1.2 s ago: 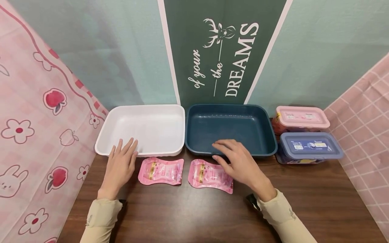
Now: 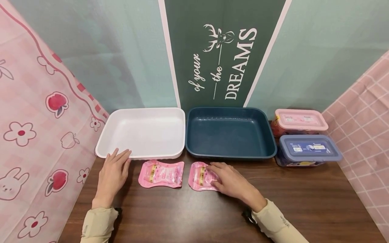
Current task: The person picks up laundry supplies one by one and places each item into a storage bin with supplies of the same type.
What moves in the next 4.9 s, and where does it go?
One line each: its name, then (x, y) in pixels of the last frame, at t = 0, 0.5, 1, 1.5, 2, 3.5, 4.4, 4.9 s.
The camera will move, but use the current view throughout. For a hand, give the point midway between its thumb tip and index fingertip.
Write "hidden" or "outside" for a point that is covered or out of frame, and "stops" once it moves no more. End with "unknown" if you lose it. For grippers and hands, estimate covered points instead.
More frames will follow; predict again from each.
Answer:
pink detergent pouch: (208, 178) (210, 180) (212, 182) (213, 184) (211, 184) (193, 156) (178, 142) (171, 138)
right hand: (213, 178) (214, 178) (217, 178) (219, 178) (216, 178) (200, 150) (186, 138) (180, 133)

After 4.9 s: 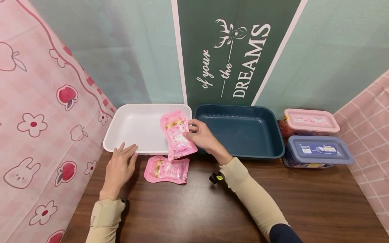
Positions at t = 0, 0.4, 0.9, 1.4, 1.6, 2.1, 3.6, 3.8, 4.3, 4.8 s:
pink detergent pouch: (178, 135) (176, 129) (170, 127) (168, 128) (168, 129) (167, 130) stops
right hand: (187, 130) (185, 126) (178, 125) (176, 126) (176, 126) (176, 126) (176, 133) stops

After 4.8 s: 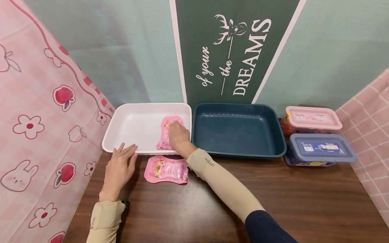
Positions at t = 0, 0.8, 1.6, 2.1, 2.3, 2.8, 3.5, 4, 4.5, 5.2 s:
right hand: (176, 132) (176, 135) (174, 150) (173, 154) (174, 157) (175, 168) (177, 168) (178, 174) stops

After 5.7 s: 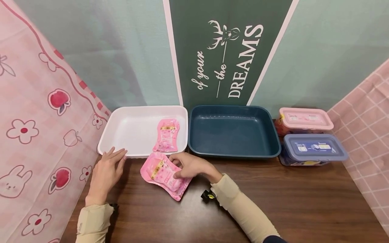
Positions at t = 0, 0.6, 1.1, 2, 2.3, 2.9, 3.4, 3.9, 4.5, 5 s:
pink detergent pouch: (165, 175) (160, 160) (155, 149) (142, 136) (141, 135) (142, 132) (142, 132) (143, 134) stops
right hand: (174, 175) (170, 160) (164, 148) (149, 136) (148, 135) (149, 131) (148, 133) (150, 136) (153, 135) (153, 139)

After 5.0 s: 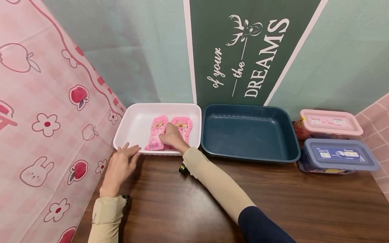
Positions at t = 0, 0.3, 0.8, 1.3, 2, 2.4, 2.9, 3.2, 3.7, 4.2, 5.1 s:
right hand: (166, 136) (167, 137) (168, 139) (164, 139) (166, 141) (164, 138) (165, 133) (168, 132) (192, 135) (244, 134) (311, 138)

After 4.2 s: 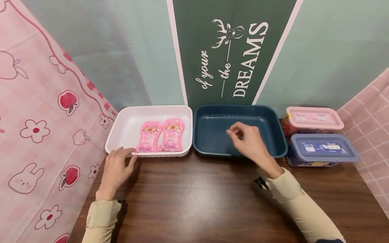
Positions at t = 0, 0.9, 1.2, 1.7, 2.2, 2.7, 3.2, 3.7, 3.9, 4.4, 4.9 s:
blue laundry pod box: (323, 150) (323, 150) (323, 150) (323, 150) (321, 150) (320, 151) (320, 155) (320, 160) (320, 161) (320, 163) (318, 166)
left hand: (137, 154) (175, 144) (192, 145) (217, 149) (241, 158) (269, 169) (286, 175) (303, 182) (306, 184) (310, 181) (308, 184)
right hand: (232, 133) (294, 134) (320, 135) (360, 140) (363, 147) (362, 148) (362, 152) (361, 158) (361, 159) (357, 159) (355, 162)

